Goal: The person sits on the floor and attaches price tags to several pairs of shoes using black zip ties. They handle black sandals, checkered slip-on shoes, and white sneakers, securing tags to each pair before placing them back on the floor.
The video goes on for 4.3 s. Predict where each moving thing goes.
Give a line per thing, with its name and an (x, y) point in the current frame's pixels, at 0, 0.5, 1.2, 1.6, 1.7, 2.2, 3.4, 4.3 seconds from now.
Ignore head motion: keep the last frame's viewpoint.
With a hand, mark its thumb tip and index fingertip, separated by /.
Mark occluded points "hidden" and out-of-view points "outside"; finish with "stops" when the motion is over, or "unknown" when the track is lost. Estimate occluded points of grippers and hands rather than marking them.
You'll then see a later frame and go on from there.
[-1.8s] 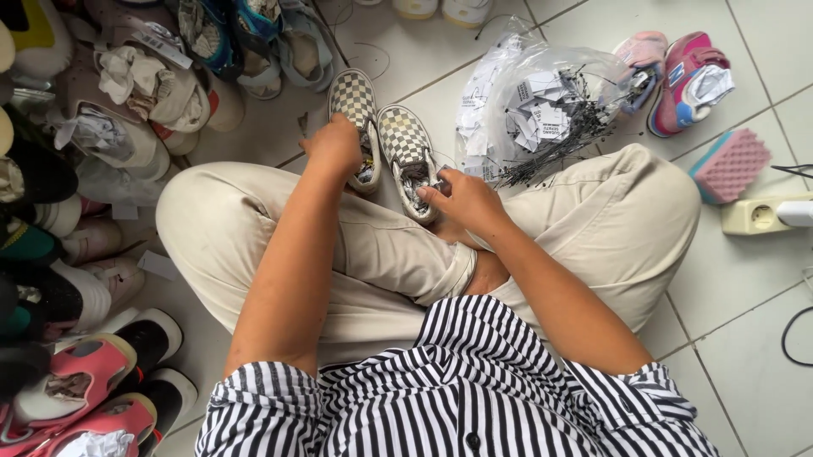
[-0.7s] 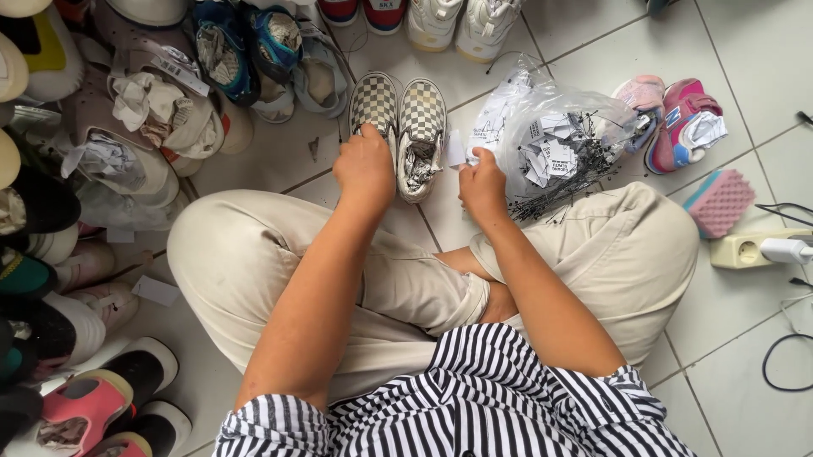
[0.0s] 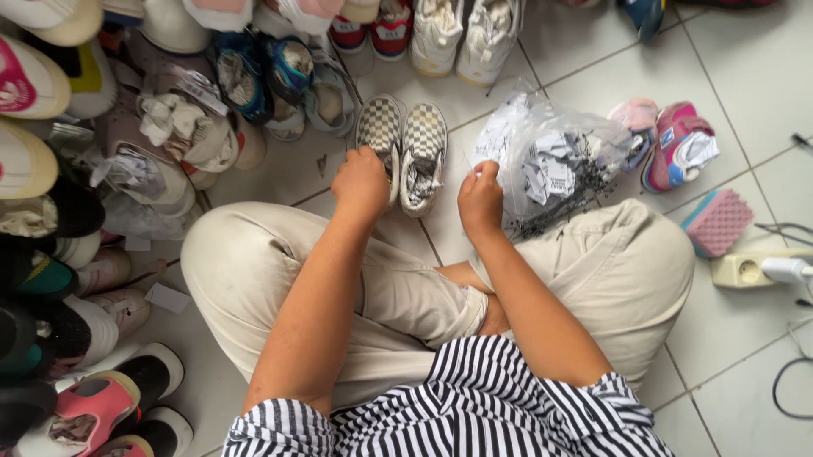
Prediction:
checkered slip-on shoe: (380, 145) (382, 153) outside outside outside outside outside hidden
checkered slip-on shoe: (423, 157) (424, 162) (442, 6) outside outside outside outside hidden
white lace-up sneaker: (489, 38) (489, 38) (489, 38) (489, 38) (489, 38) (489, 38) (489, 38) (489, 56)
left hand: (372, 176)/(364, 165) (381, 181)/(358, 171) (361, 53)/(322, 5) outside outside outside outside (500, 28)/outside
right hand: (472, 177)/(478, 172) (417, 198)/(445, 181) (453, 80)/(470, 39) outside outside outside (246, 33)/outside (512, 3)/outside

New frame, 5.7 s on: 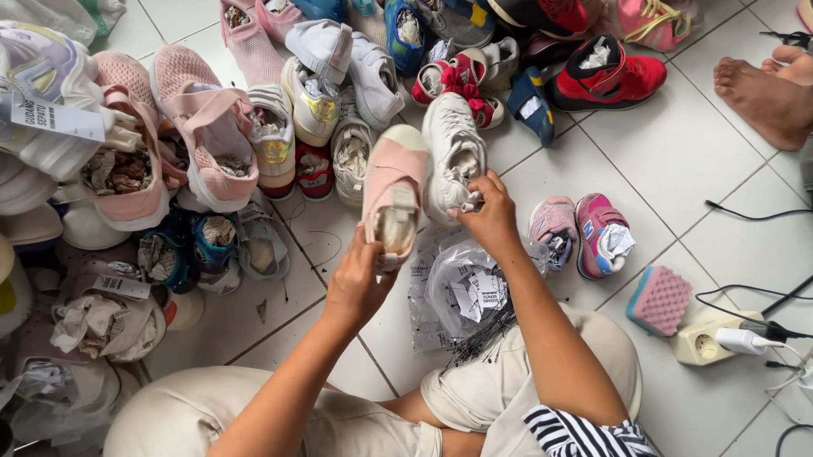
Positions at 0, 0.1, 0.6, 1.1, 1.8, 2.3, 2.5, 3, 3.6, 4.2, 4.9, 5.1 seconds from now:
white lace-up sneaker: (453, 155) (465, 154) (446, 140) (456, 141) stops
white velcro sneaker with brown insole: (320, 48) (320, 48) (320, 48) (320, 48) (324, 48) (294, 157) (335, 283) (340, 300) (344, 293) (333, 303) (331, 291) (331, 299)
white velcro sneaker with grey insole: (375, 81) (375, 81) (375, 81) (375, 81) (381, 81) (428, 127) (387, 239) (384, 294) (384, 293) (382, 280) (382, 273) (381, 289)
left hand: (395, 265)/(380, 255) (399, 266)/(389, 253) (404, 247)/(389, 227) (365, 177)/(359, 150) (325, 88)/(325, 49) (326, 239)/(288, 229) (367, 353)/(333, 342) (356, 368)/(347, 351) (350, 331)/(321, 309) (328, 362)/(312, 331) (321, 354)/(306, 321) (324, 350)/(311, 327)
right hand: (452, 215)/(472, 195) (461, 217)/(480, 197) (443, 213)/(458, 204) (463, 208)/(462, 193) (389, 122)/(399, 109) (434, 208)/(445, 198) (408, 313)/(418, 311) (402, 359)/(401, 358) (383, 371)/(398, 346) (391, 356)/(403, 349) (385, 354)/(397, 349) (382, 370)/(387, 357)

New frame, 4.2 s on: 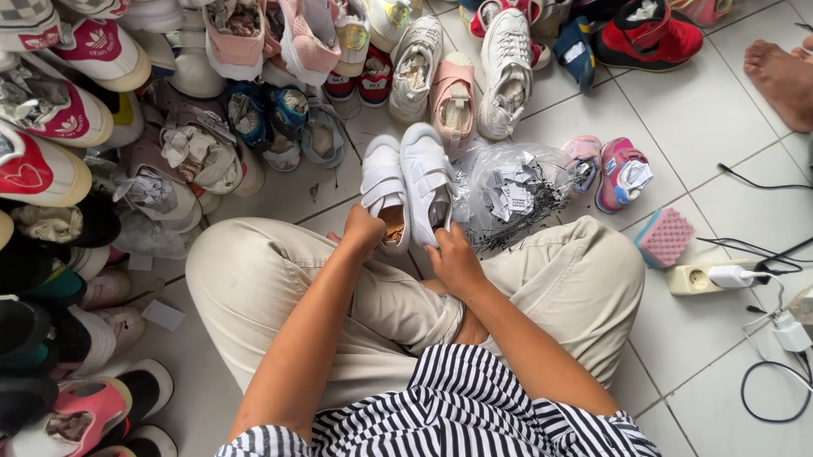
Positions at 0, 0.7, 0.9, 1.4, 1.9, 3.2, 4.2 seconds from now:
left hand: (378, 233)/(363, 212) (371, 229)/(360, 202) (373, 228)/(362, 209) (392, 210)/(391, 184) (502, 216)/(504, 212) (523, 185)/(522, 180) (508, 191)/(512, 176)
right hand: (427, 247)/(438, 243) (421, 247)/(433, 242) (416, 261)/(422, 250) (534, 182)/(529, 179) (508, 205)/(524, 183) (548, 182)/(526, 171) (551, 161)/(554, 156)

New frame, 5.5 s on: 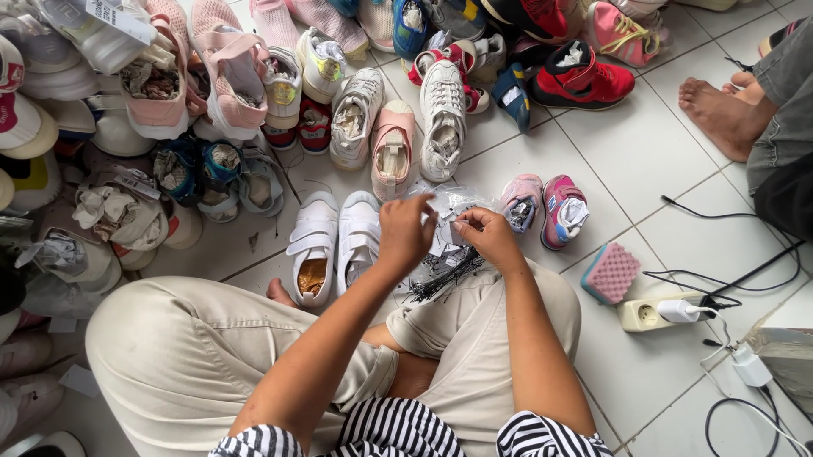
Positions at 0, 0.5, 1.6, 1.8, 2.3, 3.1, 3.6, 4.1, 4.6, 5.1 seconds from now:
white paper price tag: (443, 234) (461, 226) (465, 211) (467, 213) (459, 218) (454, 242) (465, 233) (445, 246) (448, 230) (444, 234)
black zip tie: hidden hidden hidden hidden hidden hidden hidden (460, 228) (477, 221) (478, 217)
left hand: (433, 214)/(435, 200) (454, 232)/(462, 210) (440, 230)/(442, 231) (432, 225)/(436, 226) (414, 214)/(417, 211) (440, 276)/(430, 247) (428, 262)/(431, 261) (421, 258)/(427, 255) (422, 244)/(429, 235) (439, 267)/(456, 247)
right hand: (453, 223)/(454, 220) (462, 223)/(457, 209) (479, 202)/(483, 202) (478, 203)/(482, 201) (469, 219)/(474, 211) (446, 251)/(464, 232) (462, 235)/(468, 225) (469, 236)/(459, 221) (481, 226)/(481, 211) (484, 217)/(486, 206)

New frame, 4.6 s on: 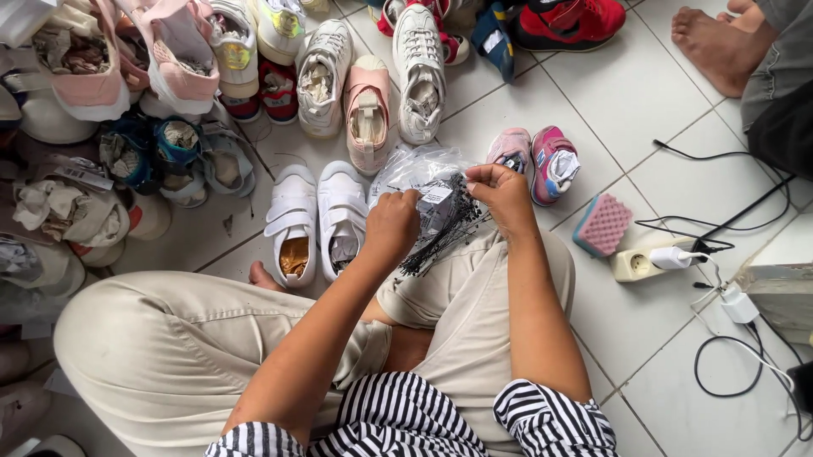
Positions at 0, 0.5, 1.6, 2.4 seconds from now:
black zip tie: (462, 182) (463, 178) (438, 200) (443, 185)
left hand: (407, 211)/(413, 201) (426, 234)/(442, 211) (416, 197)/(414, 189) (408, 203)/(410, 180)
right hand: (467, 187)/(466, 171) (470, 177)/(471, 166) (434, 211)/(435, 199) (447, 180)/(449, 178)

